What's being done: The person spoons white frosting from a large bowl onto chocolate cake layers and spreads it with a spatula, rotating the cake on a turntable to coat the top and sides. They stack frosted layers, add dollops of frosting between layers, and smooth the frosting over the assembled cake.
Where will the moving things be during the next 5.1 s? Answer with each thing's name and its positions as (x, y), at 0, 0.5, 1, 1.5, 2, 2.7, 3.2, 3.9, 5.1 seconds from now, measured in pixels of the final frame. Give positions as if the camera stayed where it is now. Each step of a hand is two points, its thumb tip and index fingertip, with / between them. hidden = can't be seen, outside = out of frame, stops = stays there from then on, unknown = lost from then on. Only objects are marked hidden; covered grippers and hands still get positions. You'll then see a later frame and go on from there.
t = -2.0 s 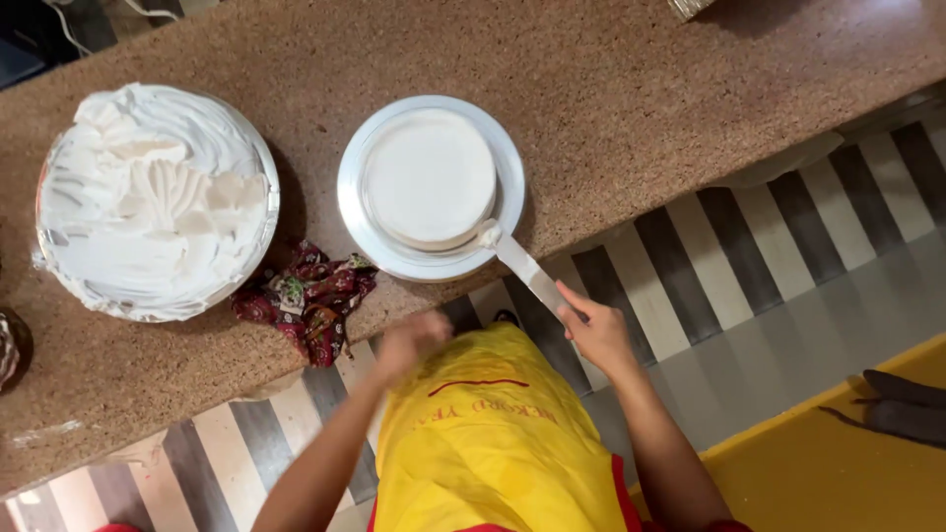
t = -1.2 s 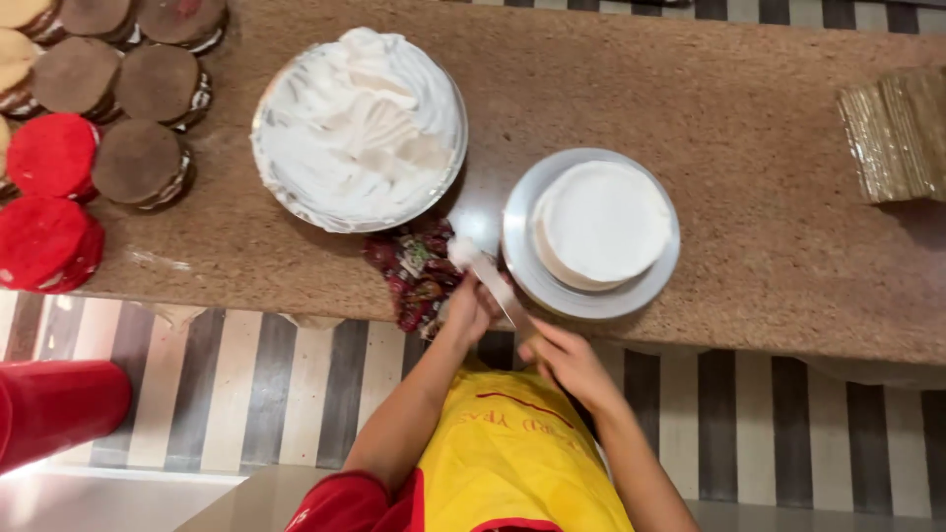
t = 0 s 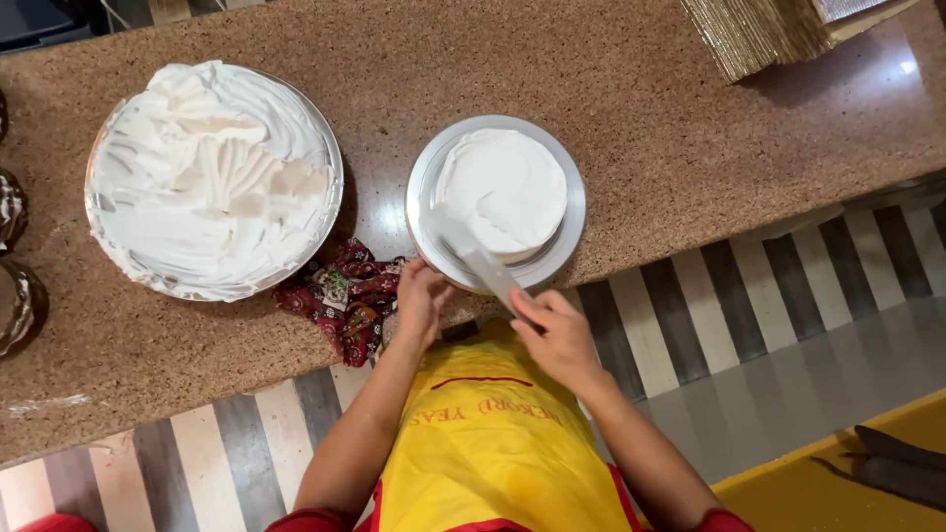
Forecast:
metal icing spatula with black handle: (506, 287) (532, 266) (501, 282) (558, 287) (552, 282) (547, 271) (534, 277) (367, 260) (554, 279)
round silver cake turntable: (495, 205) (491, 207) (494, 205) (488, 208) (491, 208) (497, 200) (496, 201) (526, 204) (497, 207)
round white frosted cake: (501, 194) (497, 196) (500, 195) (493, 199) (494, 198) (498, 190) (500, 191) (536, 193) (500, 198)
left hand: (451, 278)/(443, 258) (462, 289)/(462, 279) (448, 270)/(455, 272) (446, 309)/(450, 317) (440, 307)/(444, 317) (473, 323)/(479, 330) (455, 302)/(459, 286) (423, 333)/(422, 308) (465, 312)/(472, 321)
right hand: (523, 320)/(521, 287) (534, 311)/(528, 280) (524, 320)/(524, 286) (572, 322)/(577, 296) (559, 315)/(558, 290) (553, 299)/(549, 276) (547, 303)/(540, 280) (378, 284)/(364, 260) (559, 310)/(561, 283)

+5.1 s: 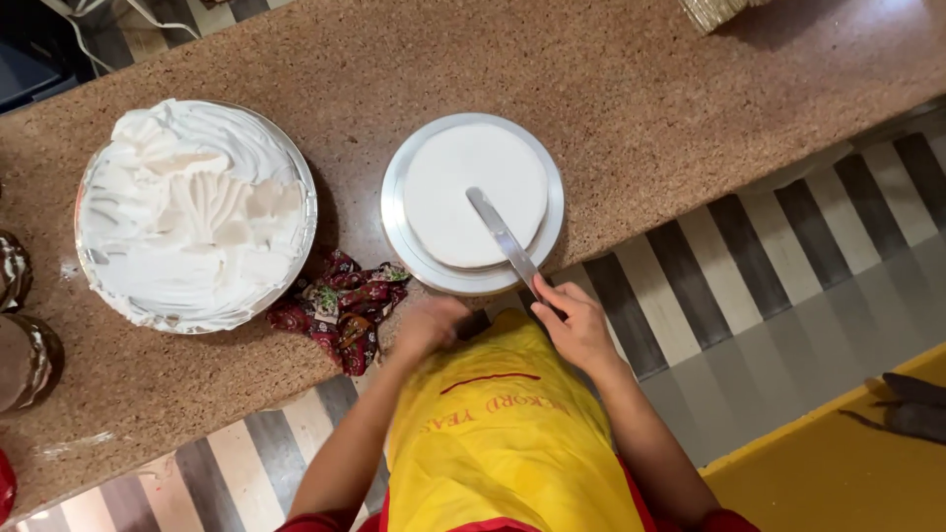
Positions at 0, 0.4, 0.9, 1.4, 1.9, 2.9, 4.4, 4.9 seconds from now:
metal icing spatula with black handle: (529, 275) (516, 266) (334, 260) (507, 307) (705, 293) (603, 246) (487, 288) (381, 290)
round silver cake turntable: (473, 204) (472, 203) (492, 196) (474, 221) (465, 219) (490, 214) (439, 215) (486, 199)
round white frosted cake: (476, 195) (477, 194) (497, 185) (478, 214) (464, 217) (489, 225) (445, 209) (498, 191)
left hand: (451, 313)/(460, 321) (483, 331)/(483, 319) (423, 315)/(421, 289) (390, 218)/(404, 214) (474, 391)/(477, 387) (604, 305)/(573, 239) (398, 308)/(365, 290) (381, 334)/(386, 320)
right hand: (537, 306)/(536, 278) (526, 300)/(523, 272) (354, 289)/(340, 262) (530, 347)/(520, 322) (712, 312)/(701, 271) (592, 258)/(587, 219) (511, 305)/(516, 300) (393, 307)/(401, 301)

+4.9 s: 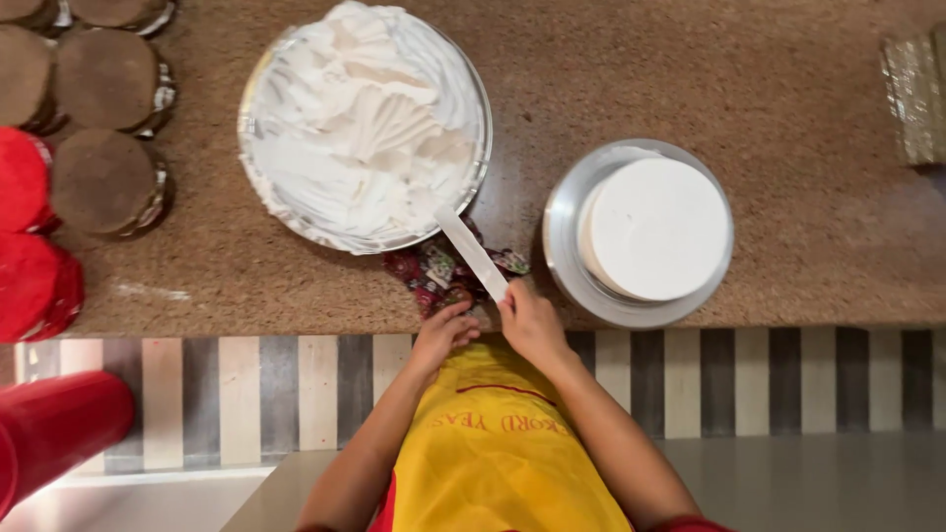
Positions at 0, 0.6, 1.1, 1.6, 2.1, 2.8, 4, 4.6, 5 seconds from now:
metal icing spatula with black handle: (492, 281) (760, 356) (832, 415) (783, 364) (774, 353) (932, 372) (775, 384) (863, 440) (813, 373)
round silver cake turntable: (637, 233) (605, 237) (680, 248) (670, 248) (663, 249) (605, 251) (579, 251) (695, 257) (713, 249)
round white frosted cake: (655, 231) (606, 234) (674, 251) (664, 255) (657, 260) (607, 253) (582, 249) (693, 260) (710, 257)
left hand: (464, 317)/(469, 303) (506, 348)/(512, 346) (722, 428)/(734, 378) (719, 405)/(708, 323) (721, 399)/(709, 326) (492, 251)/(467, 229) (504, 183)/(513, 190) (678, 469)/(685, 460) (716, 424)/(719, 341)
right hand: (499, 302)/(509, 299) (775, 387)/(760, 352) (797, 407)/(824, 364) (759, 366)/(774, 323) (752, 355)/(763, 317) (913, 397)/outside (758, 415)/(768, 409) (834, 438)/(847, 393) (790, 370)/(802, 335)

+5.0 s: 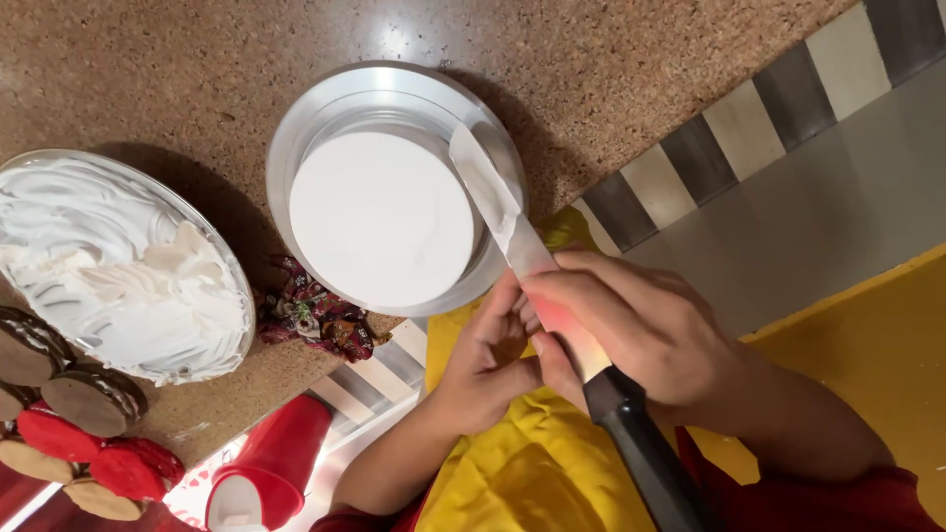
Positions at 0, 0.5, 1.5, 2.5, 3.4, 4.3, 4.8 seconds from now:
metal icing spatula with black handle: (569, 328) (544, 292) (547, 308) (260, 299) (592, 249) (426, 290) (333, 296)
round silver cake turntable: (396, 189) (402, 186) (389, 192) (364, 183) (376, 186) (336, 184) (353, 189)
round white frosted cake: (383, 217) (392, 219) (380, 219) (368, 169) (367, 175) (332, 169) (354, 172)
left hand: (550, 372)/(535, 250) (539, 345)/(522, 237) (532, 350)/(531, 250) (283, 286)/(272, 264) (417, 252)/(431, 248) (335, 215)/(353, 189) (382, 247)/(402, 238)
right hand: (541, 333)/(538, 276) (518, 305)/(512, 252) (521, 315)/(512, 269) (294, 316)/(299, 305) (597, 264)/(599, 222) (448, 311)/(431, 285) (374, 315)/(346, 295)

